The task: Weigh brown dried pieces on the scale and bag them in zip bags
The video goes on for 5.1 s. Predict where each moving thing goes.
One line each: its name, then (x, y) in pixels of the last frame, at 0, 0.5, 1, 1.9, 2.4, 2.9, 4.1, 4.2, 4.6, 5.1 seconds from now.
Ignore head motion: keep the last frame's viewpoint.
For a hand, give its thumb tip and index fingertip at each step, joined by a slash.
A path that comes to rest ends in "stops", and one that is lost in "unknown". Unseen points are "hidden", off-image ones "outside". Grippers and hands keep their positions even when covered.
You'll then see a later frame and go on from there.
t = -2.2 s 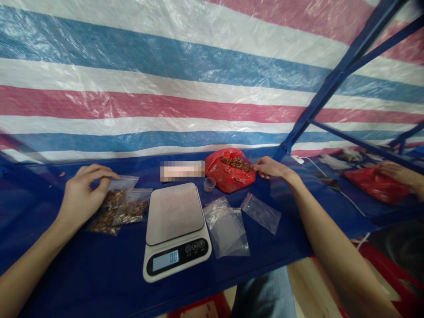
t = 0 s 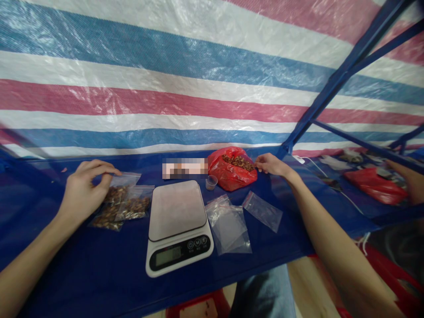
left hand: (110, 173)/(120, 176) (111, 173)/(120, 176) (111, 173)/(120, 176) (113, 172)/(121, 174) (113, 172)/(123, 175) (117, 178)/(125, 180) stops
right hand: (250, 165)/(258, 168) (249, 149)/(253, 153) (247, 154)/(250, 153) (232, 167)/(226, 172) (227, 158)/(226, 159) (209, 181)/(207, 182) (221, 193)/(218, 197) (218, 192)/(217, 194) (204, 183)/(200, 179) (204, 186)/(201, 189)

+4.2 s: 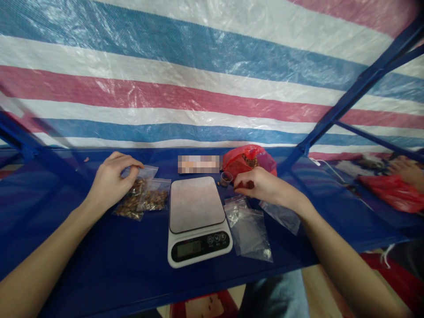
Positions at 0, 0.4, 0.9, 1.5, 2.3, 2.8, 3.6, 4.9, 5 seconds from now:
right hand: (234, 189)/(234, 192) (221, 179)/(217, 175) (219, 183)/(216, 185) (218, 182)/(216, 185) (234, 167)/(233, 168) (248, 167)/(241, 166) (227, 170)/(225, 169) (225, 174)/(225, 170) (227, 173)/(225, 170)

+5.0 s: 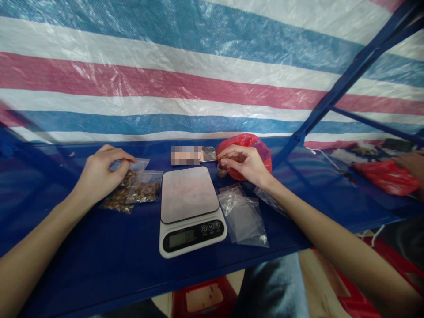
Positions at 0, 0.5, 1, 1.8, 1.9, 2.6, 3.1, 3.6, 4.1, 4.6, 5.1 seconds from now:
right hand: (220, 161)/(219, 158) (220, 169)/(219, 167) (230, 155)/(228, 154) (241, 152)/(238, 156) (244, 148)/(240, 150) (221, 167)/(220, 161) (242, 156)/(236, 151) (242, 155)/(237, 156) (247, 141)/(243, 144) (218, 164)/(218, 164) (222, 159)/(219, 161)

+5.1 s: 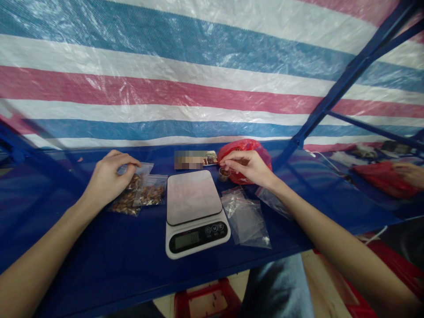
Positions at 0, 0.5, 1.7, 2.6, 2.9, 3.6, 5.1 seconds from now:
right hand: (224, 163)/(221, 164) (241, 160)/(235, 160) (220, 173)/(219, 174) (227, 158)/(227, 167) (226, 163)/(222, 165) (227, 163)/(217, 157) (233, 199)/(231, 208)

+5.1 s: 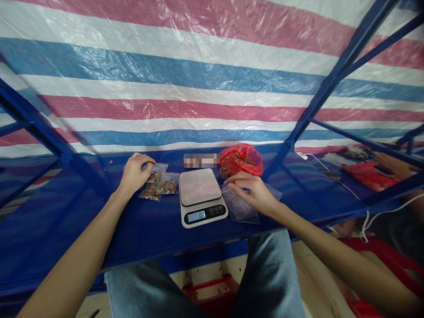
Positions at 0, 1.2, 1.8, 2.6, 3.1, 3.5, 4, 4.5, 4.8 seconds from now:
clear zip bag: hidden hidden hidden hidden hidden (233, 191) (235, 178) (206, 144) (199, 152)
left hand: (151, 163)/(156, 166) (152, 162)/(157, 166) (152, 163)/(158, 166) (153, 163)/(159, 166) (153, 163)/(158, 166) (155, 163)/(159, 167) (172, 151)/(177, 153) (206, 143)/(212, 141) (202, 153)/(209, 146)
right hand: (229, 186)/(228, 193) (219, 182)/(210, 170) (245, 193)/(243, 192) (244, 176)/(238, 175) (239, 160)/(233, 160) (241, 188)/(238, 186) (242, 169)/(246, 174) (214, 140)/(204, 144) (212, 156)/(197, 160)

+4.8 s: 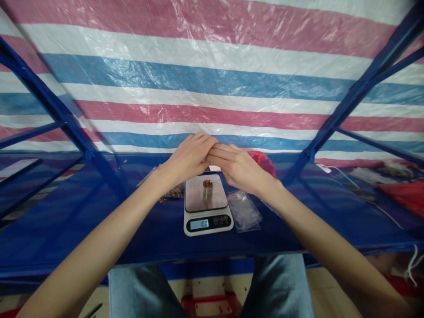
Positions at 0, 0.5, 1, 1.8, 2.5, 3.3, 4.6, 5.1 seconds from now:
small clear plastic cup: (207, 189) (207, 189) (208, 178) (192, 172) (228, 173) hidden hidden hidden
clear zip bag: (207, 157) (198, 166) (192, 173) (188, 176) (188, 173) (201, 179) (211, 182) (213, 184)
left hand: (209, 158)/(217, 152) (195, 164)/(200, 161) (194, 173)/(198, 170) (194, 176)/(195, 170) (193, 161)/(186, 154) (216, 180)/(204, 165) (208, 169)/(207, 176) (212, 169)/(209, 177)
right hand: (220, 162)/(203, 166) (210, 187)/(208, 173) (204, 185)/(204, 175) (196, 175)/(185, 171) (223, 173)/(226, 171) (210, 164)/(212, 172) (218, 168)/(220, 176) (215, 167)/(217, 177)

